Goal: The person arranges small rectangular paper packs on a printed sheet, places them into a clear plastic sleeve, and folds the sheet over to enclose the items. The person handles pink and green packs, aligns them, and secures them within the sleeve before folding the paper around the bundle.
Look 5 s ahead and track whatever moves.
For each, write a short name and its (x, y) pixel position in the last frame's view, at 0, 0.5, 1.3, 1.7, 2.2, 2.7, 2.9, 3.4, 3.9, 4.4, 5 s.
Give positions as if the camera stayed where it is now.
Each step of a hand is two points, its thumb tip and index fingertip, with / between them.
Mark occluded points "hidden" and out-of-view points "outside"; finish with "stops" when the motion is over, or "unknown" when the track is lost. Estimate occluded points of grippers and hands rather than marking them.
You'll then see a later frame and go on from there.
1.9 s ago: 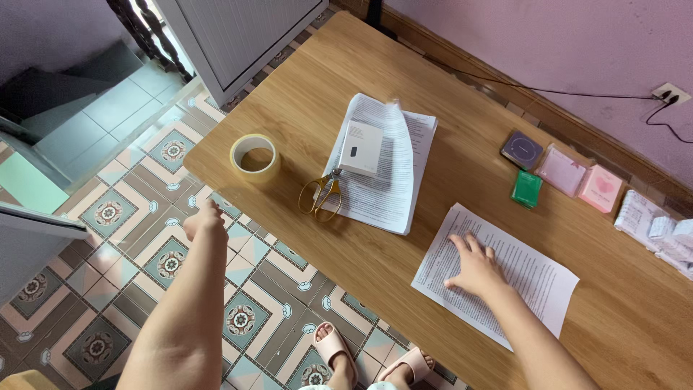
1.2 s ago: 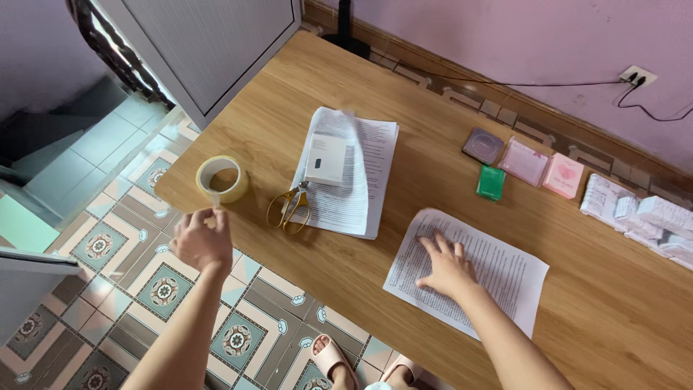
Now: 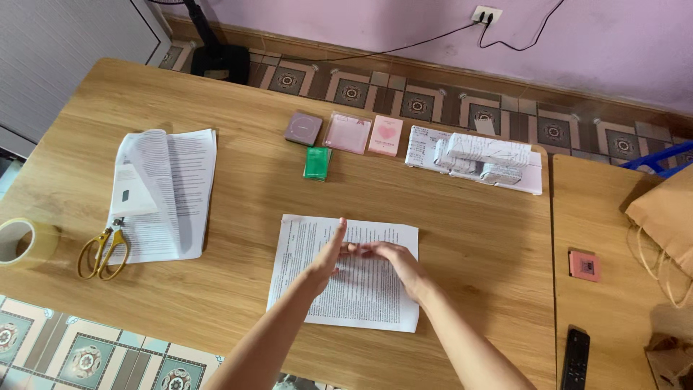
left hand: (337, 224)/(356, 255) (340, 239)/(347, 252) (356, 253)/(353, 250) (344, 248)/(350, 247) (344, 246)/(350, 249) (348, 247)/(353, 249) (348, 249)/(352, 247) (350, 247)/(353, 246) (349, 243)/(353, 240) (338, 232)/(349, 235) (348, 242)/(351, 244)
right hand: (375, 250)/(363, 252) (372, 248)/(371, 250) (364, 250)/(369, 251) (377, 245)/(365, 248) (372, 247)/(369, 244) (361, 249)/(361, 254) (360, 248)/(360, 253) (357, 245)/(359, 252) (350, 251)/(360, 245) (355, 243)/(355, 241) (360, 245)/(361, 243)

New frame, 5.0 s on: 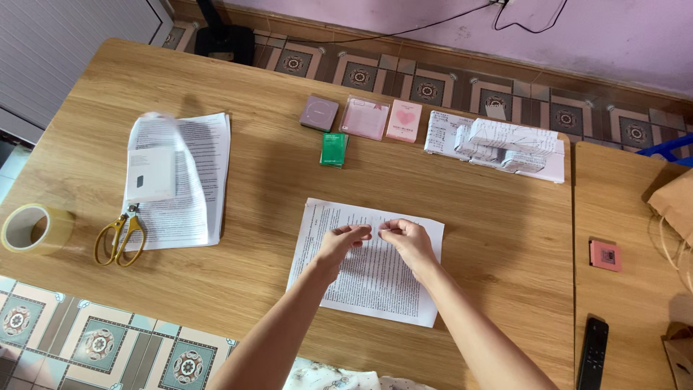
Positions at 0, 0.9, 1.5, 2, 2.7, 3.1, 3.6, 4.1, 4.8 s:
small piece of clear tape: (376, 231) (369, 227) (372, 229) (374, 234) (371, 248) (370, 248) (374, 251) (374, 249) hidden
left hand: (369, 229)/(370, 231) (363, 223)/(365, 228) (362, 225)/(363, 224) (368, 237)/(360, 229) (350, 268)/(359, 234) (351, 268)/(357, 239) (351, 269)/(365, 249) stops
right hand: (381, 233)/(381, 230) (378, 231)/(375, 224) (386, 228)/(381, 232) (386, 239)/(382, 237) (384, 255)/(382, 251) (381, 248)/(397, 232) (384, 251)/(401, 242) (385, 251)/(397, 243) (375, 280)/(372, 249)

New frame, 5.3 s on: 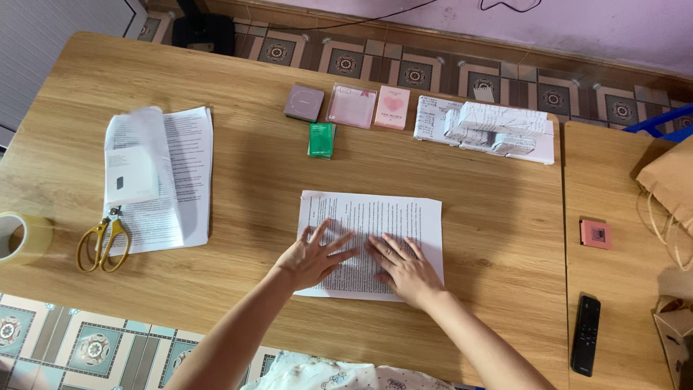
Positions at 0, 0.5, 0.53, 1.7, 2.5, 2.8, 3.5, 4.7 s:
small red square box: (594, 233) (594, 233) (594, 233) (594, 233) (484, 214) (441, 220) (449, 223) (449, 223)
left hand: (341, 269)/(359, 248) (340, 268)/(359, 247) (340, 268)/(359, 247) (340, 265)/(354, 214) (375, 268)/(391, 214) (373, 260)/(380, 221) (299, 156)/(299, 169) (338, 122)/(324, 118)
right hand: (372, 278)/(366, 247) (383, 275)/(367, 251) (382, 273)/(368, 249) (474, 210)/(484, 216) (475, 231)/(496, 201) (439, 239)/(451, 210) (354, 161)/(359, 162) (365, 134)/(367, 134)

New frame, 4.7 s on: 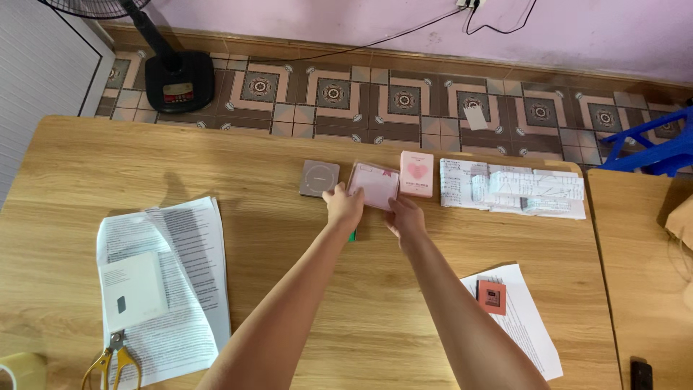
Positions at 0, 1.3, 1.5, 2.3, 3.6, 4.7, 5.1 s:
clear plastic case with pink insert: (374, 186) (451, 291) (443, 301) (453, 300) (468, 286) (474, 293) (490, 288)
left hand: (360, 190)/(341, 184) (415, 282)/(407, 261) (426, 293)/(403, 274) (423, 301)/(412, 283) (435, 280)/(438, 263) (501, 331)/(448, 270) (498, 326)/(462, 280)
right hand: (391, 201)/(390, 197) (476, 310)/(468, 293) (471, 321)/(471, 294) (484, 321)/(486, 304) (474, 302)/(483, 298) (494, 299)/(473, 281) (507, 285)/(485, 274)

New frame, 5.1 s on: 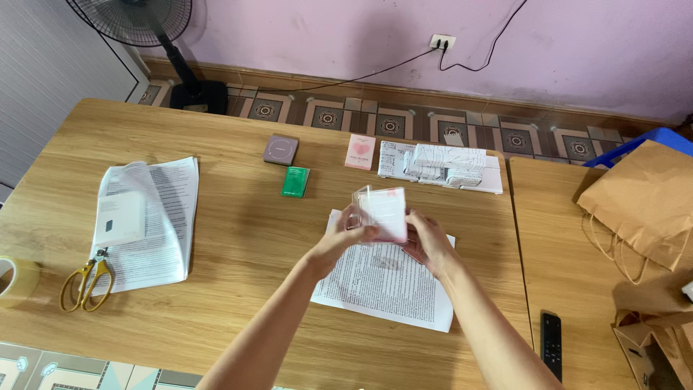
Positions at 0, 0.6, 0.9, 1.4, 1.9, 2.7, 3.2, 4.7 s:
clear plastic case with pink insert: (382, 214) (374, 205) (373, 204) (354, 188) (373, 200) (355, 189) (360, 183) (373, 177)
left hand: (375, 231)/(367, 214) (300, 200)/(334, 185) (298, 199)/(332, 184) (318, 177)/(333, 161) (370, 218)/(360, 197) (319, 184)/(339, 179) (327, 180)/(344, 173) (380, 195)/(383, 182)
right hand: (402, 218)/(392, 215) (408, 214)/(398, 203) (408, 210)/(397, 200) (401, 197)/(390, 185) (457, 200)/(393, 190) (430, 210)/(419, 208) (350, 249)/(347, 216) (383, 183)/(376, 177)

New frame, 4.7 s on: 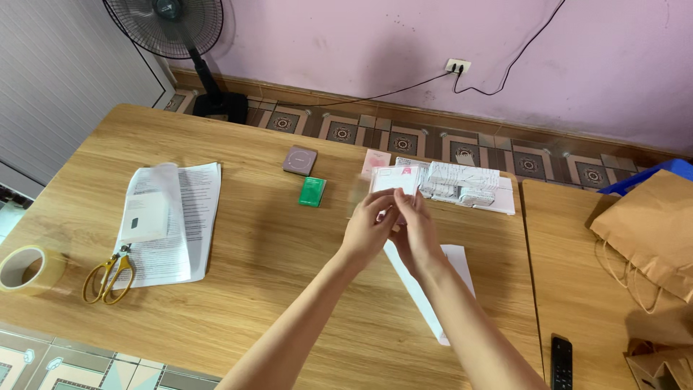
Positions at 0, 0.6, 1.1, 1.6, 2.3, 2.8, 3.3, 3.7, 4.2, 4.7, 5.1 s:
printed paper sheet: (435, 287) (418, 296) (404, 282) stops
clear plastic case with pink insert: (392, 185) (428, 203) (407, 270) (360, 274) (349, 275) stops
stack of green paper packs: (312, 191) (312, 191) (312, 191) (312, 191) (312, 191) (313, 190) (316, 195) (321, 192) (333, 210) (334, 211) (336, 190)
left hand: (397, 204)/(401, 191) (401, 336)/(412, 315) (347, 300)/(338, 254) (299, 274)/(299, 263) (287, 223)/(282, 228) (301, 192)/(300, 190) (318, 194)/(315, 197) (318, 193)/(329, 194) (328, 210)/(339, 209) (334, 211)/(336, 207) (337, 204)/(334, 199)
right hand: (402, 192)/(394, 186) (459, 208)/(445, 213) (427, 273)/(423, 275) (385, 274)/(381, 274) (362, 235)/(365, 239) (334, 197)/(330, 196) (326, 203)/(325, 203) (335, 199)/(339, 201) (348, 212)/(352, 214) (351, 216)/(354, 211) (348, 201)/(349, 202)

